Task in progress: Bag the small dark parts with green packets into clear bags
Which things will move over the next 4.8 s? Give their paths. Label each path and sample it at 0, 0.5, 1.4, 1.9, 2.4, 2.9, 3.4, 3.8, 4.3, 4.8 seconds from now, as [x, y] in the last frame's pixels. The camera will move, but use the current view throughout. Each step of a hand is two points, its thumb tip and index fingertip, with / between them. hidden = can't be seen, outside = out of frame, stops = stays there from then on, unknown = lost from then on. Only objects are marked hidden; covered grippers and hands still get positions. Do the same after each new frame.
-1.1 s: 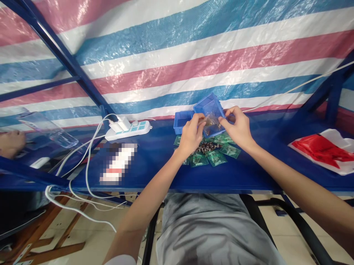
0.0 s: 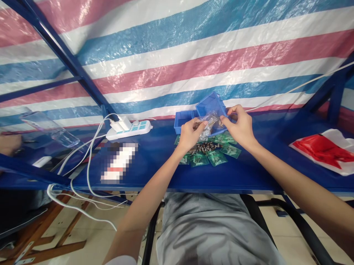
blue plastic bin: [212, 113] [217, 109] [210, 117] [229, 101] [232, 104] [233, 102] [226, 115] [224, 118] stops
bunch of clear bags: [209, 126] [211, 133] [209, 150] stops
left hand: [208, 122]/[201, 130] [214, 132]/[208, 120] [215, 140]/[216, 127] [213, 135]/[214, 133] [209, 130]/[211, 120] [210, 132]/[213, 129] [196, 124]/[196, 120] [193, 126]/[196, 123] [193, 125]/[196, 122] [171, 146]/[171, 139]
right hand: [222, 117]/[230, 117] [224, 119]/[231, 114] [216, 133]/[221, 127] [233, 114]/[240, 110] [235, 110]/[240, 111] [229, 116]/[235, 112] unknown

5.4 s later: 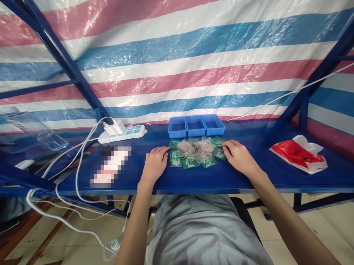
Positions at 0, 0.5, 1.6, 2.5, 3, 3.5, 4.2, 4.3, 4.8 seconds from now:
green packet: [217, 141] [217, 141] [217, 141] [219, 135] [204, 130] [203, 131] [202, 129] [203, 129] [208, 125]
left hand: [166, 153]/[171, 148] [165, 152]/[170, 148] [195, 129]/[197, 130] [200, 136]/[206, 132] [202, 132]/[202, 130] [205, 135]/[204, 127] [199, 130]/[200, 129] [199, 130]/[199, 127] [205, 135]/[207, 126]
right hand: [225, 148]/[222, 148] [229, 147]/[225, 143] [208, 133]/[210, 134] [219, 131]/[216, 128] [209, 126]/[207, 128] [205, 129]/[209, 134] [204, 134]/[204, 131] [202, 135]/[205, 134] [205, 130]/[207, 135]

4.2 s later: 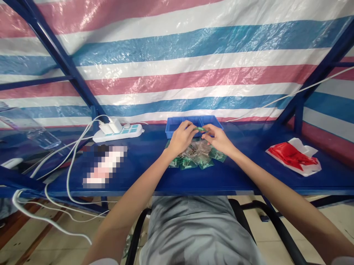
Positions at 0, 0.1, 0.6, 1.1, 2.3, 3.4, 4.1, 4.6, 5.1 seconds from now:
green packet: [200, 130] [201, 129] [206, 126] [203, 129] [170, 125] [174, 128] stops
small clear bag: hidden hidden hidden hidden [204, 144] [204, 144] [204, 138] [200, 135] [198, 133]
left hand: [197, 131]/[198, 130] [197, 131]/[197, 128] [203, 136]/[205, 127] [201, 136]/[205, 128] [172, 124]/[173, 122] [175, 127]/[177, 125] [197, 140]/[203, 135] [198, 134]/[199, 134] [198, 137]/[200, 130]
right hand: [201, 135]/[201, 132] [200, 135]/[203, 135] [203, 130]/[205, 136] [206, 129]/[206, 126] [202, 140]/[201, 140] [202, 141]/[204, 143] [207, 130]/[207, 131] [205, 133]/[203, 132] [202, 135]/[202, 137]

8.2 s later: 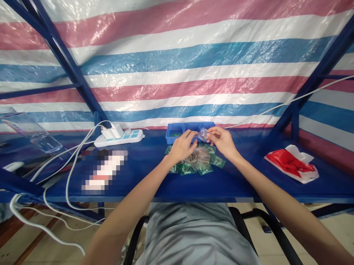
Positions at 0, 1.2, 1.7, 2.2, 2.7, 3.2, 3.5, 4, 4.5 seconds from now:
small dark part: hidden hidden hidden hidden hidden [197, 154] [198, 145] [198, 143] [198, 143]
left hand: [196, 140]/[199, 135] [191, 142]/[194, 141] [191, 144]/[194, 142] [191, 143]/[193, 142] [191, 143]/[193, 143] [191, 143]/[194, 143] [194, 145]/[197, 145] stops
right hand: [206, 134]/[208, 133] [196, 156]/[195, 151] [203, 148]/[201, 147] [199, 155]/[195, 154] [199, 154]/[197, 157] [198, 152]/[198, 156] [200, 145]/[199, 148] [200, 144]/[199, 145] [201, 144]/[200, 145]

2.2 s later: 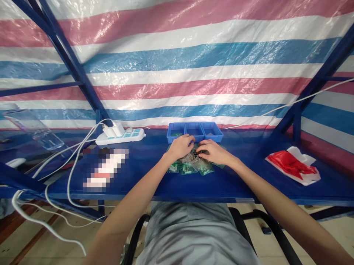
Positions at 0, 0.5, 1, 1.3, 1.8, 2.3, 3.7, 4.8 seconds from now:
small dark part: hidden hidden [198, 153] [199, 145] [199, 143] [200, 142] [201, 140] [201, 140]
left hand: [192, 143]/[194, 142] [192, 143]/[194, 142] [192, 143]/[195, 143] [195, 145]/[198, 144] [198, 145]/[198, 145] [198, 145]/[200, 143] [201, 140]/[201, 141] [199, 142]/[202, 140]
right hand: [200, 155]/[196, 154] [200, 154]/[198, 157] [199, 152]/[199, 156] [201, 145]/[200, 148] [201, 144]/[200, 145] [202, 144]/[201, 144] [202, 141]/[199, 143] [201, 142]/[202, 148]

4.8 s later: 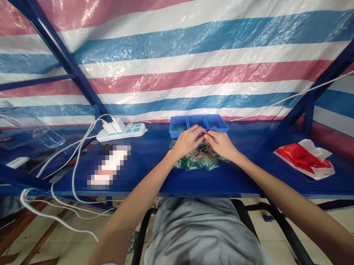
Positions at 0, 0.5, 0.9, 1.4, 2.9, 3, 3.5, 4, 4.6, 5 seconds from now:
small dark part: [205, 134] [204, 133] [204, 134] [204, 134] [208, 134] [207, 133] [207, 135] [206, 134] [203, 134] [194, 127]
left hand: [203, 137]/[206, 134] [204, 137]/[204, 136] [205, 138]/[203, 136] [204, 138]/[203, 137] [206, 136]/[208, 133] [206, 136]/[207, 133] [208, 137]/[207, 134] [204, 135]/[207, 133] [202, 134]/[206, 131] [184, 124]/[187, 120]
right hand: [205, 136]/[206, 142] [205, 135]/[205, 138] [207, 135]/[205, 135] [208, 136]/[205, 136] [208, 133]/[207, 138] [209, 134]/[206, 136] [209, 136]/[205, 135] [207, 136]/[205, 135] [204, 136]/[204, 135] [200, 122]/[199, 118]

